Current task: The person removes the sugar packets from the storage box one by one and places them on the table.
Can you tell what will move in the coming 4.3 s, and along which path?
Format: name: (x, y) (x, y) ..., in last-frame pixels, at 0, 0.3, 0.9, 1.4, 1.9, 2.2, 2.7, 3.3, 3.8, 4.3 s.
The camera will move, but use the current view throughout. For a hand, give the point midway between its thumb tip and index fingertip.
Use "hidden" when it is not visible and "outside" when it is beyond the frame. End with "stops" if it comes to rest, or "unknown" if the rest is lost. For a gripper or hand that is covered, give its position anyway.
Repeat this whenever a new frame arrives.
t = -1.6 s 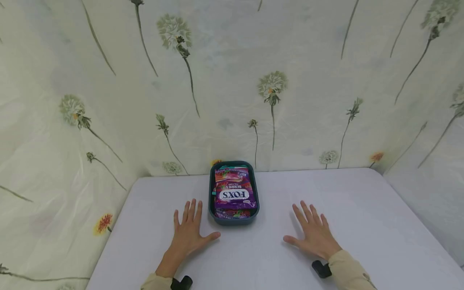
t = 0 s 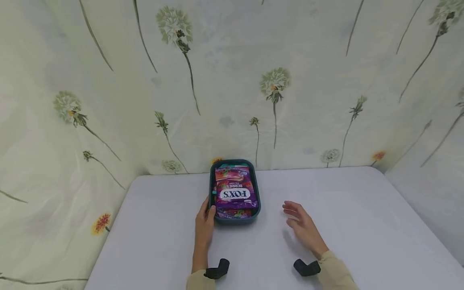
right hand: (293, 208) (285, 202) (274, 197) (269, 192) (263, 191) (259, 190) (255, 186) (250, 183) (250, 184) (248, 186)

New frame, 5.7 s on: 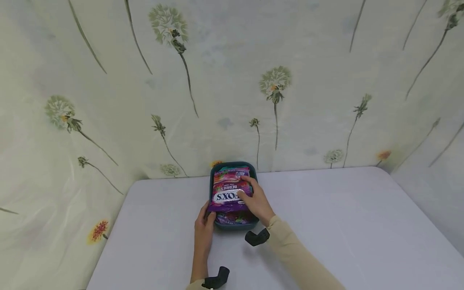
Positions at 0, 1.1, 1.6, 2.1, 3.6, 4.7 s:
purple Fox's candy bag: (231, 191) (239, 186) (248, 185) (254, 185) (268, 184) (276, 183)
right hand: (248, 182) (259, 176) (266, 176) (273, 176) (287, 174) (296, 173)

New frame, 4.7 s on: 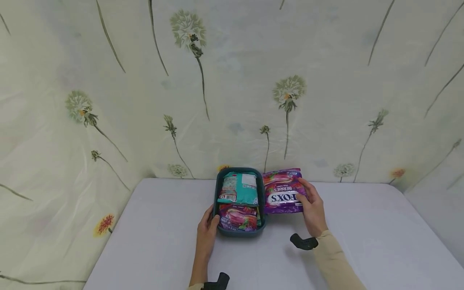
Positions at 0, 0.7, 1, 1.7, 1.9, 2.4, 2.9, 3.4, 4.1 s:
purple Fox's candy bag: (283, 192) (288, 192) (287, 195) (288, 199) (288, 200) (288, 201) stops
right hand: (304, 183) (306, 184) (305, 186) (306, 190) (307, 191) (308, 194) (309, 197) (311, 199) (320, 209)

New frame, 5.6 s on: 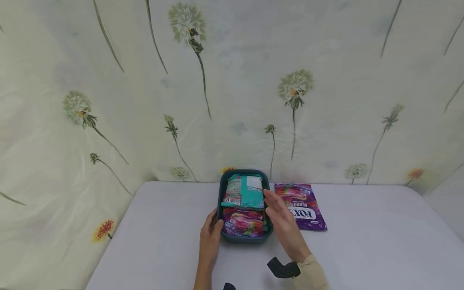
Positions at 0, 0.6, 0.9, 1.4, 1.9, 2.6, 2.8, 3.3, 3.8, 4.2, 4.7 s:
teal candy bag: (244, 192) (244, 192) (244, 192) (242, 191) (242, 191) (242, 192) (242, 192) (244, 189) (246, 189) (252, 191) (260, 196)
right hand: (273, 197) (260, 196) (260, 194) (264, 190) (261, 186) (259, 185) (259, 186) (262, 183) (267, 183) (272, 185) (281, 191)

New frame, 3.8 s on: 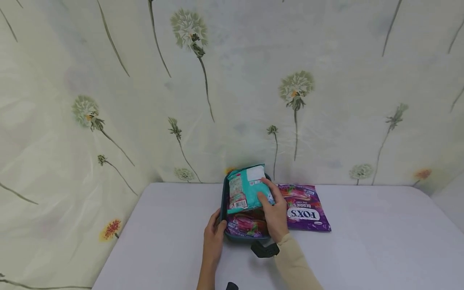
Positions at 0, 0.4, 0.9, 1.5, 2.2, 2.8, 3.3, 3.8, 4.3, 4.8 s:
teal candy bag: (249, 189) (254, 192) (263, 197) (271, 196) (282, 193) (293, 190) (302, 190) (308, 189) (314, 189) (322, 190)
right hand: (269, 183) (275, 186) (283, 191) (293, 191) (303, 189) (315, 186) (325, 185) (332, 185) (338, 185) (346, 186)

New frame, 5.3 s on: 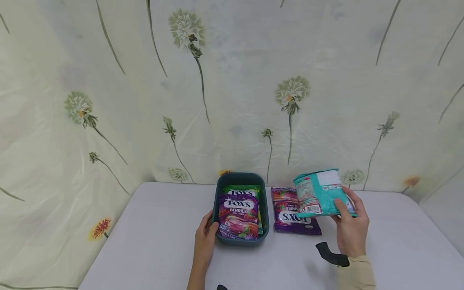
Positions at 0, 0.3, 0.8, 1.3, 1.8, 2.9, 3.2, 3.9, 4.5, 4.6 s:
teal candy bag: (321, 193) (326, 195) (331, 197) (337, 199) (338, 204) (338, 208) (339, 210) stops
right hand: (344, 191) (348, 192) (352, 194) (357, 195) (357, 198) (362, 205) (363, 208) (363, 214) (364, 204) (360, 201)

